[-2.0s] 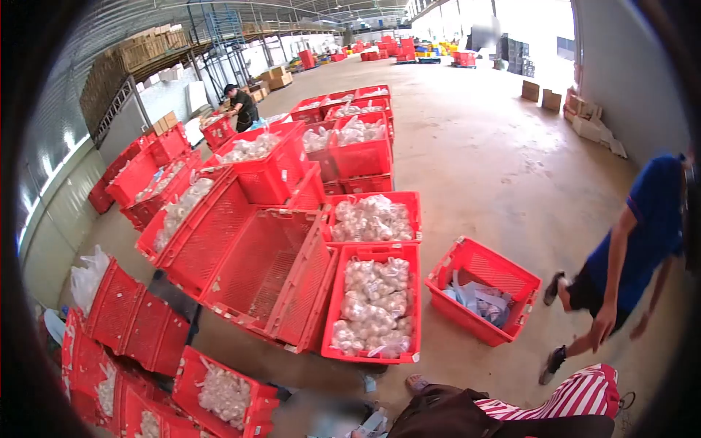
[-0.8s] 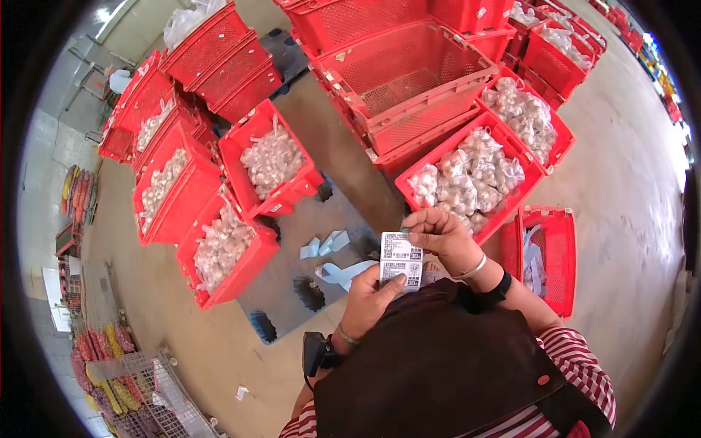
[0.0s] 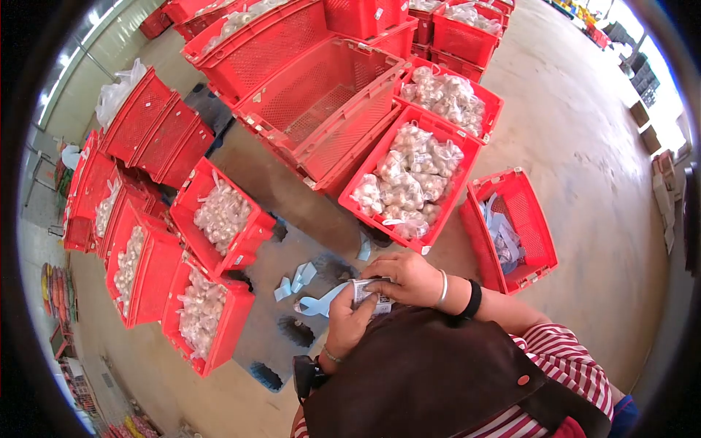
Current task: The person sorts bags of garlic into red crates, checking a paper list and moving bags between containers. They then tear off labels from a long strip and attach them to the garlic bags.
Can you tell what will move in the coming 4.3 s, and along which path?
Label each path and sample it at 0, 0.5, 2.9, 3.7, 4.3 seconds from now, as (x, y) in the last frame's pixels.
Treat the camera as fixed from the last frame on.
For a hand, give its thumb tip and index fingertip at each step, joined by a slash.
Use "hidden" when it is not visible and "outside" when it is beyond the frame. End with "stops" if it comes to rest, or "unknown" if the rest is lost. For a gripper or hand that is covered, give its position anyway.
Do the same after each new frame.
long strip of printed labels: (370, 296) (366, 299) (265, 266) (268, 202) (245, 215)
small white sticker label: (370, 289) (366, 292) (401, 185) (434, 178) (418, 158)
left hand: (375, 297)/(377, 286) (368, 299)/(370, 288) (230, 266)/(232, 262) (227, 193)/(228, 189) (211, 208)/(210, 206)
right hand: (375, 288)/(369, 277) (368, 285)/(364, 279) (407, 187)/(408, 190) (441, 173)/(436, 176) (426, 152)/(422, 155)

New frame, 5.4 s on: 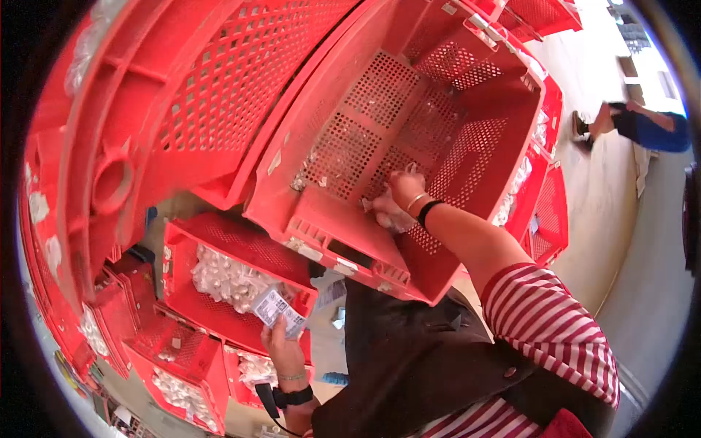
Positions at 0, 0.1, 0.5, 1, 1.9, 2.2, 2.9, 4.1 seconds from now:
long strip of printed labels: (282, 313) (276, 309) (287, 283) (323, 264) (540, 336) (437, 373) (417, 355) (488, 309)
red perforated plastic crate: (400, 148) (400, 148) (400, 148) (406, 137) (536, 214) (531, 185) (534, 206) (534, 226)
left hand: (279, 317)/(279, 308) (275, 312)/(275, 304) (285, 289)/(285, 278) (318, 258)/(315, 232) (537, 346)/(541, 328) (429, 381)/(417, 362) (417, 359)/(412, 344) (493, 314)/(491, 305)
right hand: (396, 186)/(399, 184) (394, 194)/(397, 193) (387, 207)/(387, 190) (479, 189)/(488, 176) (576, 252)/(575, 250) (568, 237)/(566, 231) (566, 255)/(567, 254) (567, 254)/(560, 249)

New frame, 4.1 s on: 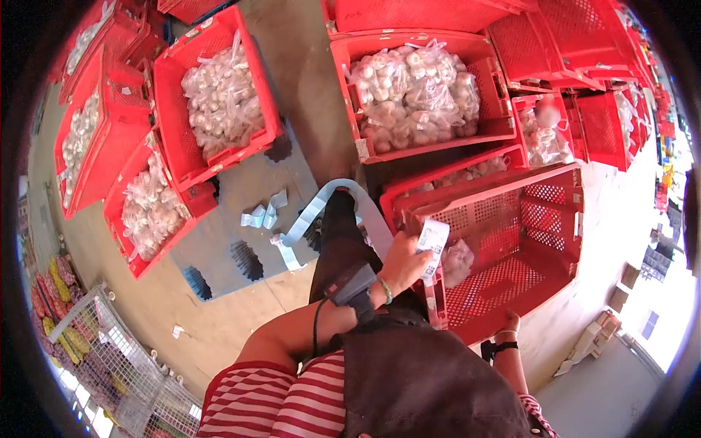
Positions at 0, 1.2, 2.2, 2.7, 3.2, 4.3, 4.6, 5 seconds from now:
long strip of printed labels: (430, 247) (422, 258) (412, 0) (441, 33) (422, 61) (348, 49) (343, 54) (354, 59)
red perforated plastic crate: (498, 252) (462, 223) (495, 233) (487, 235) stops
clear bag of garlic: (427, 96) (427, 96) (427, 96) (427, 96) (427, 96) (436, 97) (439, 95) (492, 76)
small white sticker label: hidden hidden hidden (447, 32) (449, 79) (434, 93) hidden hidden
left hand: (434, 256)/(436, 249) (423, 260)/(423, 257) outside (433, 45)/(442, 52) (406, 62)/(419, 69) (344, 47)/(347, 56) (336, 53)/(338, 64) (337, 58)/(347, 77)
right hand: (508, 311)/(503, 303) (503, 300)/(502, 297) (581, 271)/(586, 266) (455, 42)/(469, 33) (455, 86)/(449, 85) (423, 102)/(436, 94) (433, 98)/(436, 99) (510, 121)/(500, 99)

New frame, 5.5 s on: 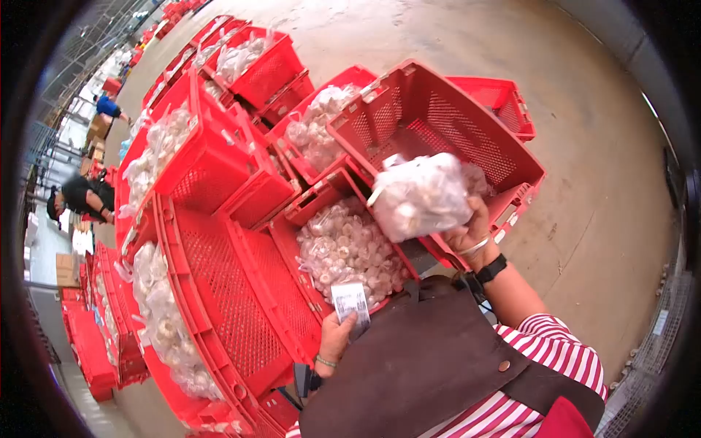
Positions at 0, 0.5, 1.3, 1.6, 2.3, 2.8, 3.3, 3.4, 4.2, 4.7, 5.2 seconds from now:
long strip of printed labels: (350, 304) (345, 301) (326, 317) (332, 326) (368, 347) (386, 344) (351, 298) (349, 296) (349, 352) (350, 362) (392, 363)
clear bag of garlic: (334, 276) (334, 276) (334, 276) (334, 276) (329, 269) (377, 220) (434, 190) stops
clear bag of garlic: (348, 296) (348, 296) (348, 296) (348, 296) (348, 296) (348, 296) (348, 296) (348, 296) (348, 296) (343, 293) (367, 273)
small white sticker label: hidden (336, 288) (323, 313) (334, 275) hidden hidden hidden hidden hidden hidden hidden
small white sticker label: hidden hidden hidden hidden hidden hidden (347, 290) (346, 289) (324, 294) hidden hidden
left hand: (355, 314)/(360, 307) (342, 301)/(352, 297) (333, 318)/(331, 314) (336, 331)/(336, 325) (372, 357)/(377, 354) (394, 352)/(398, 351) (356, 305)/(359, 301) (361, 307)/(363, 301) (354, 357)/(357, 353) (356, 368)/(358, 364) (410, 378)/(414, 369)
right hand: (467, 197)/(444, 185) (353, 298)/(339, 284) (326, 307)/(323, 303) (334, 273)/(337, 276) (318, 275)/(320, 272) (373, 204)/(369, 199) (387, 249)/(377, 230) (360, 289)/(349, 277) (328, 296)/(329, 294) (338, 309)/(331, 302) (376, 265)/(369, 247)

